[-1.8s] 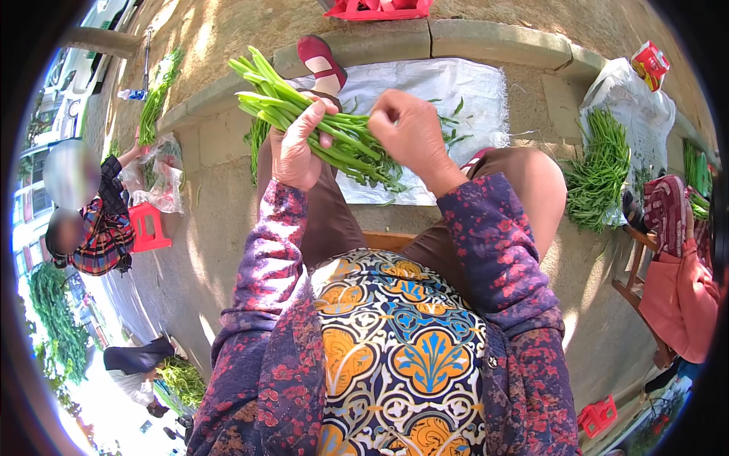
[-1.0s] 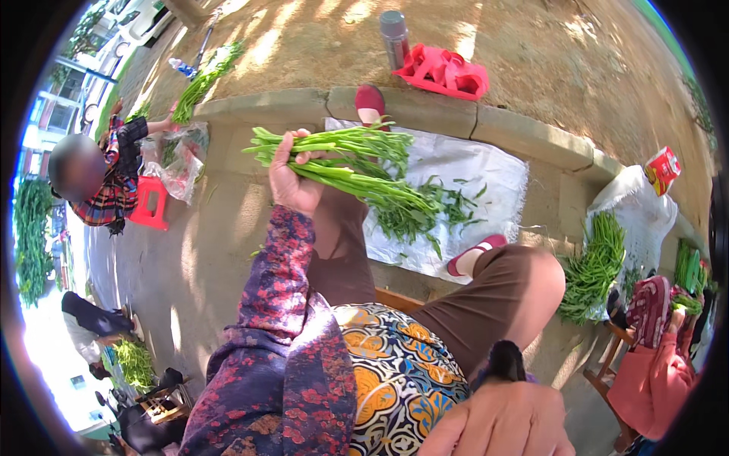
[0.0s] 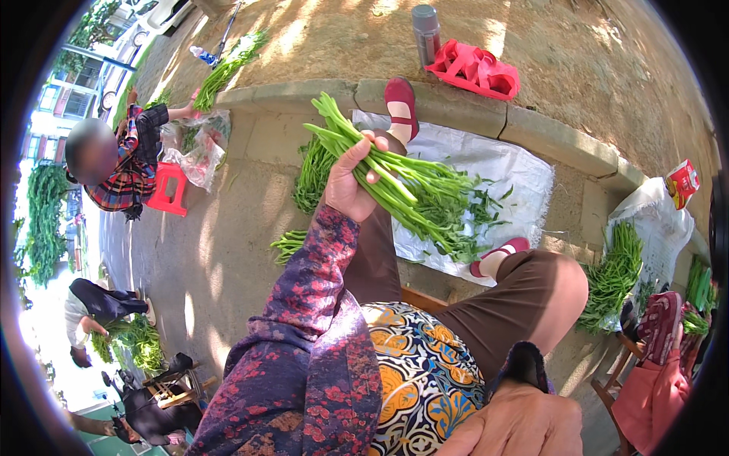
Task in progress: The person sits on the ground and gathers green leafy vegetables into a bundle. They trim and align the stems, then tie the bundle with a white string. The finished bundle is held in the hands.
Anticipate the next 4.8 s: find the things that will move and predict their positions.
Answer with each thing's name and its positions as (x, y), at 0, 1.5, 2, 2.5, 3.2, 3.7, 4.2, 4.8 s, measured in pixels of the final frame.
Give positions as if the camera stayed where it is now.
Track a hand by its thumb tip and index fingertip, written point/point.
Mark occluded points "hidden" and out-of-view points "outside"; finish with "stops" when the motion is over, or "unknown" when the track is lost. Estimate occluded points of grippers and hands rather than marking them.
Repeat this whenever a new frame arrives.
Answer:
bunch of green leafy stems: (393, 180) (446, 210) (456, 198) (453, 201) (440, 195) (452, 204) (440, 199) (454, 211)
bunch of green leafy stems: hidden (502, 210) (501, 204) (494, 192) (518, 191) (491, 207) (496, 198) (492, 208)
left hand: (362, 141)/(368, 137) (467, 198)/(468, 194) (479, 213)/(478, 204) (474, 209)/(474, 206) (463, 203)/(457, 201) (476, 215)/(476, 210) (462, 199)/(461, 201) (475, 234)/(476, 226)
right hand: outside (519, 180)/(501, 175) (482, 185)/(479, 186) (483, 182)/(479, 187) (515, 172)/(507, 178) (482, 182)/(476, 189) (501, 173)/(495, 176) (485, 182)/(468, 183)

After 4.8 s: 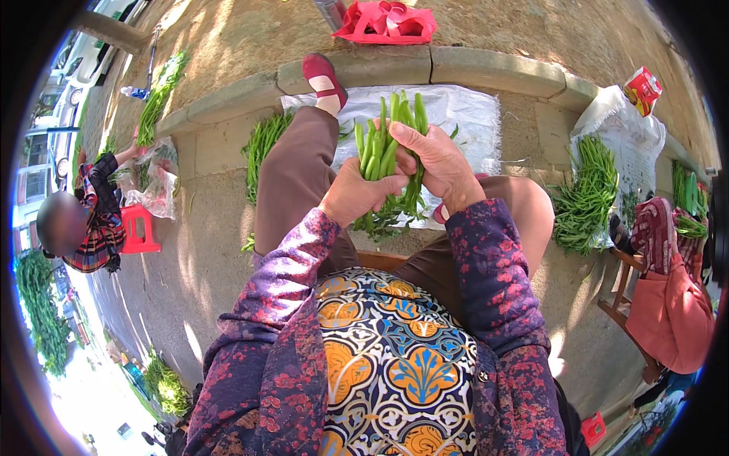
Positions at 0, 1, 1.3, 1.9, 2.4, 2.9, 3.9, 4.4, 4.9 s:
bunch of green leafy stems: (377, 163) (367, 159) (364, 160) (363, 160) (357, 159) (367, 167) (343, 178) (351, 171) (358, 157)
bunch of green leafy stems: (415, 148) (417, 144) (415, 142) (406, 146) (428, 137) (416, 146) (472, 132) (406, 151) (402, 155)
left hand: (405, 180)/(405, 172) (392, 159)/(396, 146) (393, 160)/(394, 154) (390, 158)/(390, 159) (384, 153)/(385, 156) (396, 167)/(395, 168) (337, 154)/(353, 134) (363, 163)/(376, 143) (376, 171)/(384, 163)
right hand: (397, 124)/(383, 131) (418, 112)/(396, 114) (405, 115)/(390, 121) (391, 123)/(389, 127) (411, 112)/(409, 118) (393, 123)/(382, 127) (464, 92)/(460, 93) (378, 134)/(373, 138) (376, 138)/(378, 156)

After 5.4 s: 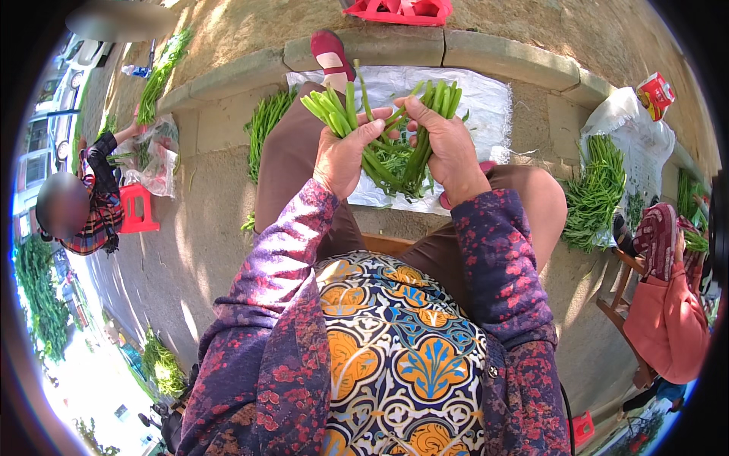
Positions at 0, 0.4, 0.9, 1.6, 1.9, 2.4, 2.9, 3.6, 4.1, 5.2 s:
bunch of green leafy stems: (353, 137) (343, 145) (344, 144) (364, 140) (368, 143) (361, 140) (356, 142) (410, 129) (433, 142) (429, 148)
bunch of green leafy stems: (427, 135) (467, 126) (481, 126) (428, 131) (427, 130) (474, 127) (492, 136) (508, 149) (508, 146) (506, 140)
left hand: (378, 127)/(387, 114) (354, 117)/(368, 108) (359, 118)/(361, 112) (396, 139)/(398, 139) (400, 142)/(402, 142) (392, 141)/(395, 139) (381, 140)/(382, 140) (439, 148)/(439, 142) (453, 164)/(452, 154) (451, 165)/(452, 160)
right hand: (414, 100)/(403, 102) (481, 79)/(467, 81) (509, 79)/(492, 79) (415, 103)/(408, 106) (419, 99)/(407, 105) (531, 80)/(516, 82) (604, 107)/(591, 109) (592, 102)/(578, 116) (579, 93)/(565, 110) (566, 87)/(551, 98)

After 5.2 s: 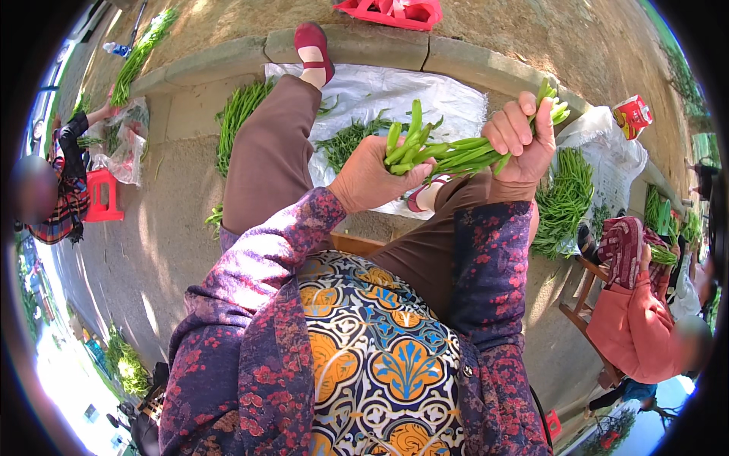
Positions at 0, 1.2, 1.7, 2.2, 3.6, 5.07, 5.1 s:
bunch of green leafy stems: (407, 150) (347, 112) (399, 126) (405, 133) (357, 146) (366, 132) (366, 132)
bunch of green leafy stems: (484, 148) (475, 141) (468, 145) (470, 144) (469, 140) (459, 136) (459, 136)
left hand: (427, 170)/(428, 164) (378, 112)/(377, 107) (421, 146)/(421, 134) (419, 149)/(418, 140) (371, 129)/(373, 128) (392, 139)/(391, 137) (391, 140)/(391, 137)
right hand: (549, 103)/(535, 113) (575, 115)/(562, 117) (540, 96)/(527, 104) (533, 94)/(518, 103) (534, 96)/(511, 103) (500, 82)/(477, 96) (499, 82)/(475, 96)

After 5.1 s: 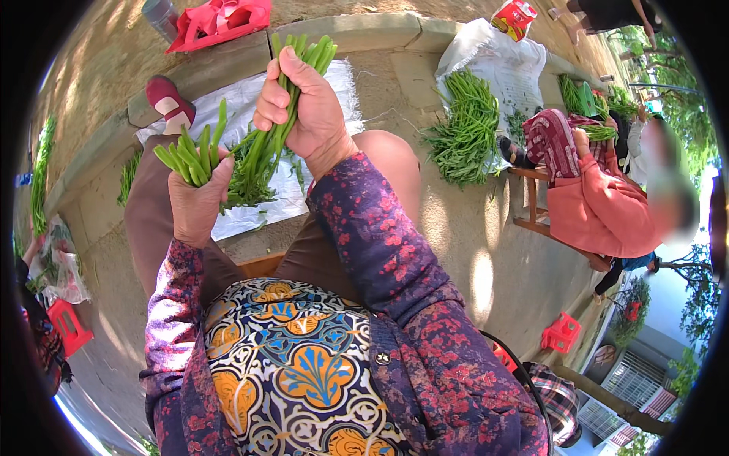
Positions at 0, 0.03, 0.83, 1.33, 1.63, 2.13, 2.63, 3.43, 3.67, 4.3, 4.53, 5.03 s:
bunch of green leafy stems: (203, 165) (203, 165) (222, 153) (200, 177) (203, 179) (206, 182) (208, 167) (182, 188) (180, 195) (202, 206) (210, 203) (206, 193)
bunch of green leafy stems: (276, 123) (276, 123) (275, 124) (316, 93) (310, 95) (281, 123) (250, 140) (305, 108) (325, 111) (290, 138) (269, 156) (253, 168)
left hand: (228, 159)/(228, 156) (229, 160)/(228, 157) (233, 164)/(230, 164) (211, 160)/(210, 155) (213, 162)/(214, 151) (214, 163)/(220, 141) (229, 166)/(236, 150) (181, 160)/(187, 149) (174, 165)/(180, 154) (192, 185)/(191, 162) (204, 184)/(199, 166) (205, 177)/(205, 171)
right hand: (295, 47)/(276, 75) (293, 48)/(274, 76) (293, 52)/(278, 78) (382, 37)/(356, 39) (366, 36)/(350, 49) (268, 78)/(271, 89) (222, 124)/(227, 123) (362, 42)/(343, 48) (395, 48)/(384, 49) (279, 102)/(272, 104) (248, 132)/(246, 141) (229, 158)/(231, 161)

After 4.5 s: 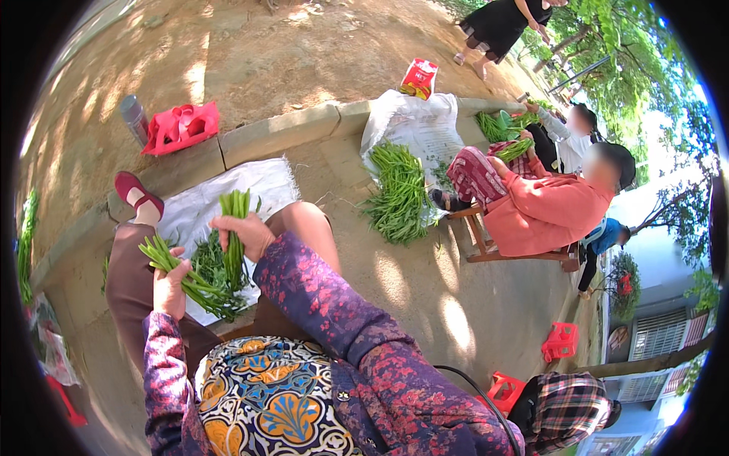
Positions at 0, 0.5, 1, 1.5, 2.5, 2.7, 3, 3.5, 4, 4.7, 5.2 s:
bunch of green leafy stems: (235, 237) (223, 249) (226, 249) (223, 259) (221, 250) (217, 250) (215, 251) (215, 253) (214, 253) (217, 253) (231, 221)
left hand: (186, 263)/(180, 249) (186, 259)/(184, 255) (193, 251)/(194, 247) (189, 255)/(192, 258) (179, 258)/(180, 256) (183, 258)/(183, 257) (190, 261)/(189, 259) (191, 262)/(192, 259) (192, 260)/(193, 257) (200, 259)/(203, 257) (181, 251)/(185, 250)
right hand: (217, 219)/(216, 226) (204, 241)/(205, 244) (208, 240)/(208, 242) (203, 252)/(206, 254) (201, 238)/(205, 246) (198, 243)/(203, 249) (196, 246)/(199, 249) (195, 249)/(198, 252) (197, 248)/(199, 250) (199, 242)/(199, 241) (257, 178)/(247, 181)

